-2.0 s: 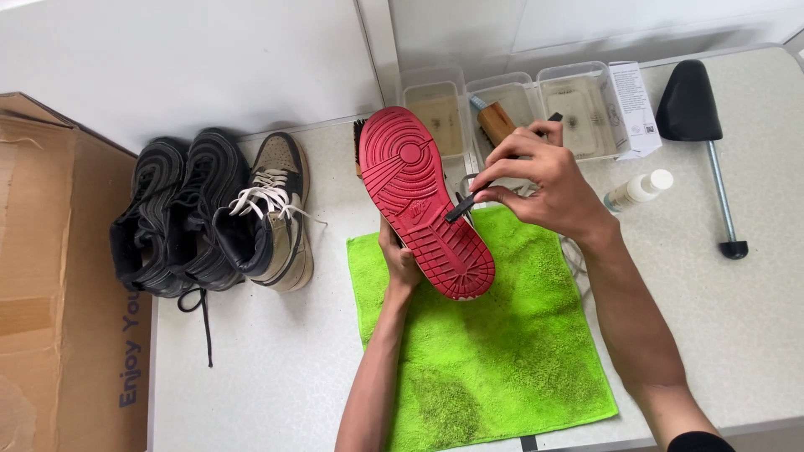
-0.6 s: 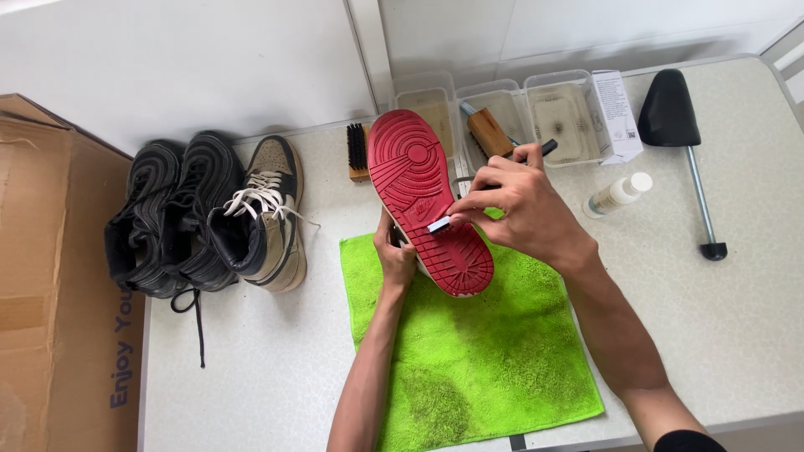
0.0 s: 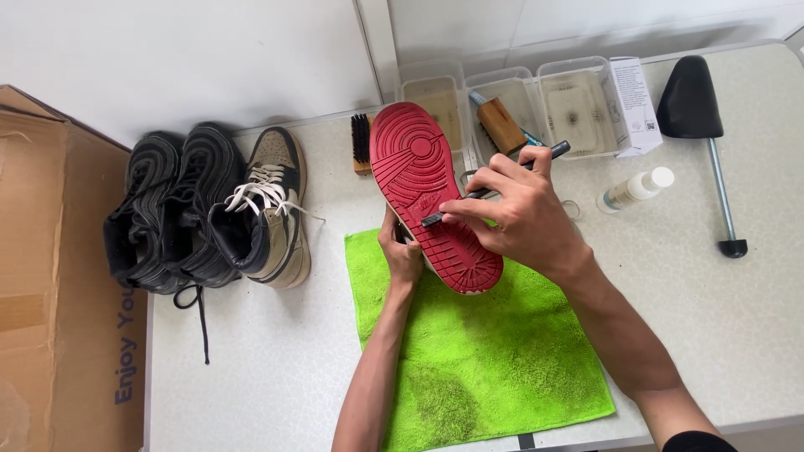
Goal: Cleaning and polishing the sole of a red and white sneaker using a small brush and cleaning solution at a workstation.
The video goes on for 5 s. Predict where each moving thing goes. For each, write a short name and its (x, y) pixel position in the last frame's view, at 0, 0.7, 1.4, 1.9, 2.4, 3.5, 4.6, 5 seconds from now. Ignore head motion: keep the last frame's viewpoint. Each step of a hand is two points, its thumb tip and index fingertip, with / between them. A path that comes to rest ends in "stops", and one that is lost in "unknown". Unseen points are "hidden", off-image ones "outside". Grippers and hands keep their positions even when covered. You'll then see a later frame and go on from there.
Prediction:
red-soled sneaker: (430, 198) (441, 197) stops
small black toothbrush-style brush: (495, 185) (503, 172) (505, 172) (508, 168) (500, 173) (508, 170) (510, 171) (537, 150)
left hand: (421, 247)/(397, 184) (433, 244)/(400, 180) (430, 242)/(398, 181) (430, 242)/(397, 181) (429, 242)/(398, 180) (434, 243)/(400, 180) (438, 244)/(402, 179) (429, 246)/(399, 183)
right hand: (444, 206)/(451, 210) (457, 201)/(465, 202) (457, 196)/(462, 200) (459, 195)/(466, 197) (453, 199)/(458, 203) (461, 202)/(467, 203) (461, 200)/(469, 203) (483, 179)/(493, 179)

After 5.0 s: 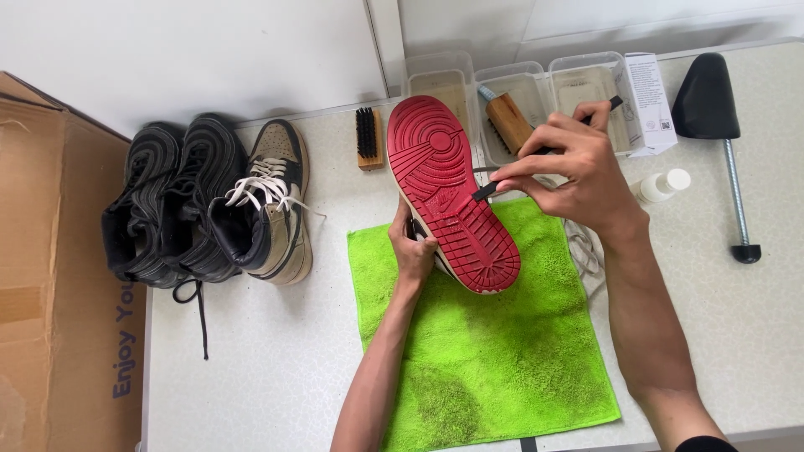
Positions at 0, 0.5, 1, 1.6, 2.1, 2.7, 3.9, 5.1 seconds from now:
red-soled sneaker: (447, 195) (447, 195) (446, 196) (428, 200) (424, 199) (427, 195) (428, 193) (438, 188)
small black toothbrush-style brush: (548, 149) (514, 169) (506, 180) (519, 128) (498, 149) (492, 146) (519, 119) (475, 169)
left hand: (432, 246)/(402, 180) (437, 244)/(407, 176) (436, 247)/(408, 179) (411, 254)/(399, 194) (408, 247)/(396, 192) (409, 239)/(395, 184) (412, 254)/(391, 192) (423, 238)/(401, 179)
right hand: (491, 179)/(501, 179) (470, 204)/(478, 206) (464, 220)/(470, 219) (531, 137)/(503, 103) (483, 149)/(474, 142) (493, 151)/(478, 147) (526, 124)/(518, 109) (436, 221)/(464, 185)

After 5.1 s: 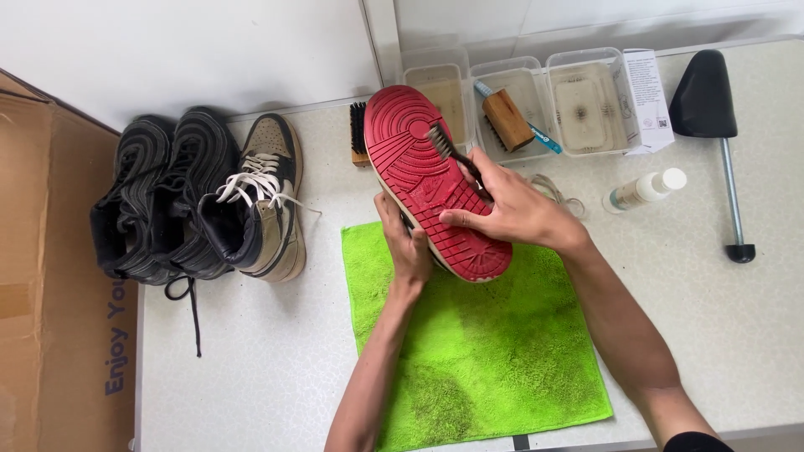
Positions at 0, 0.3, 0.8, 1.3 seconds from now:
red-soled sneaker: (431, 186) (445, 171) (476, 146) (463, 164)
small black toothbrush-style brush: (467, 167) (495, 145) (548, 131) (532, 146)
left hand: (415, 237)/(393, 176) (434, 239)/(398, 177) (500, 289)/(426, 172) (473, 245)/(375, 218)
right hand: (429, 220)/(456, 183) (444, 195)/(473, 154) (484, 167)/(512, 121) (465, 187)/(509, 137)

